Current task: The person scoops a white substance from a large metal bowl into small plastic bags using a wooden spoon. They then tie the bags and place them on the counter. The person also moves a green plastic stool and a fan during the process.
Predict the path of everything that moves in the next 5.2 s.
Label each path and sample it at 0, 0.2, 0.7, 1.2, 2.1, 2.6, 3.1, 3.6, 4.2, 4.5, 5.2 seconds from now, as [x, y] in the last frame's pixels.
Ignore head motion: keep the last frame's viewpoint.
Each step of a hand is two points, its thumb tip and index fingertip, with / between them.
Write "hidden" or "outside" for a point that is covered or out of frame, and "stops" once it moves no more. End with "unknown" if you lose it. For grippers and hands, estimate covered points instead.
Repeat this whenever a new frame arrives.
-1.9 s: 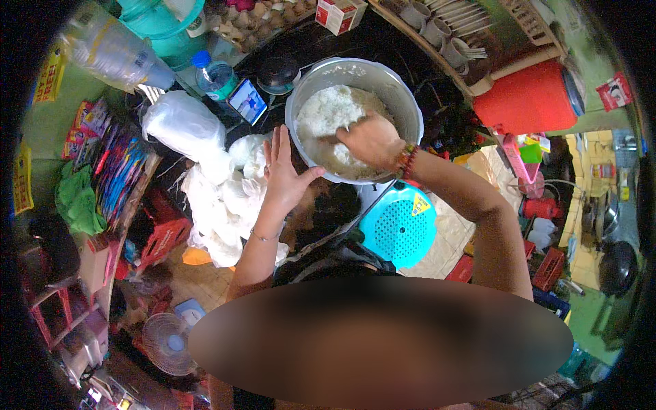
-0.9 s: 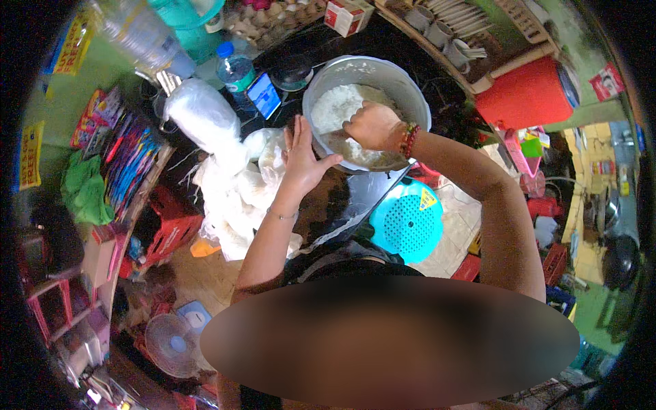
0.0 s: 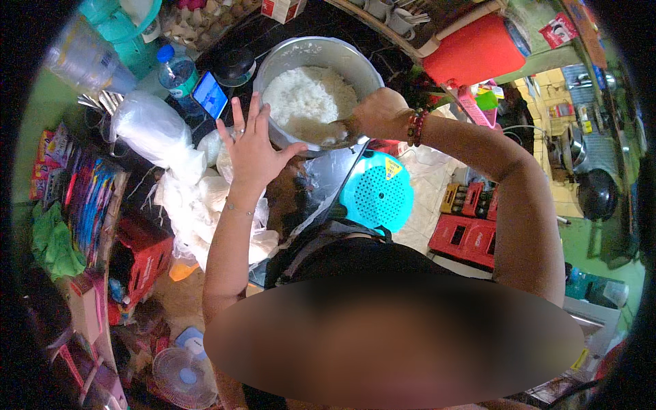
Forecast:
wooden spoon: [338, 131] [335, 87] [334, 121] [353, 100] [327, 108] [324, 123] [365, 128] stops
left hand: [302, 146]/[266, 104] [301, 149]/[273, 102] [305, 150]/[275, 102] [307, 151]/[276, 110] [304, 155]/[267, 109] [306, 206]/[289, 177] [312, 246]/[296, 209] [307, 255]/[293, 212] [303, 247]/[303, 214] [296, 245]/[302, 214] [296, 243]/[303, 213]
right hand: [363, 119]/[370, 119] [365, 89]/[368, 89] [355, 108]/[359, 106] [364, 100]/[373, 95] [338, 99]/[352, 96] [342, 104]/[350, 100] [406, 106]/[407, 99] [337, 189]/[335, 170] [347, 193]/[344, 174] [339, 200]/[339, 175] [388, 205]/[397, 189]

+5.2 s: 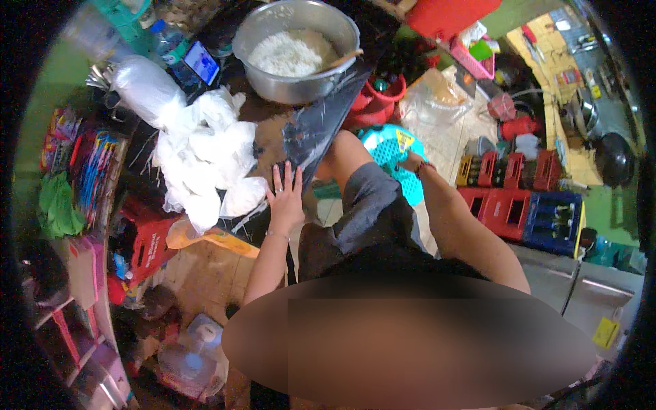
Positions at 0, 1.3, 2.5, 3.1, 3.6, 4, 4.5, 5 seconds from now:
small clear plastic bag: hidden hidden hidden [116, 94] [328, 91] [321, 146] [328, 139] [324, 139]
left hand: [293, 200]/[298, 167] [294, 196]/[296, 170] [202, 149]/[190, 148] [101, 94]/[103, 104] [348, 105]/[352, 117] [327, 142]/[307, 138] [328, 157]/[324, 151] [319, 156]/[323, 161]
right hand: [394, 166]/[403, 151] [385, 99]/[385, 97] [376, 133]/[374, 128] [357, 141]/[352, 140] [362, 74]/[328, 96] [373, 148]/[355, 125] [336, 133]/[345, 129] [325, 127]/[325, 129]

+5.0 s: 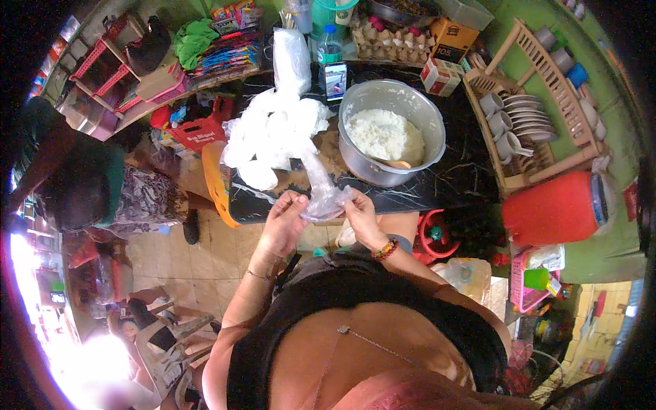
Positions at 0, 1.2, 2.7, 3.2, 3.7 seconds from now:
wooden spoon: [394, 163] [394, 163] [394, 163] [384, 160] [403, 124]
small clear plastic bag: [324, 197] [318, 214] [317, 219] [307, 205] [307, 214]
left hand: [303, 197]/[301, 202] [276, 206]/[272, 194] [286, 221]/[286, 206] [286, 210]/[286, 187] [295, 216]/[292, 198]
right hand: [340, 196]/[338, 197] [332, 202]/[340, 196] [338, 209]/[346, 203] [389, 166]/[390, 160] [422, 118]/[421, 121]

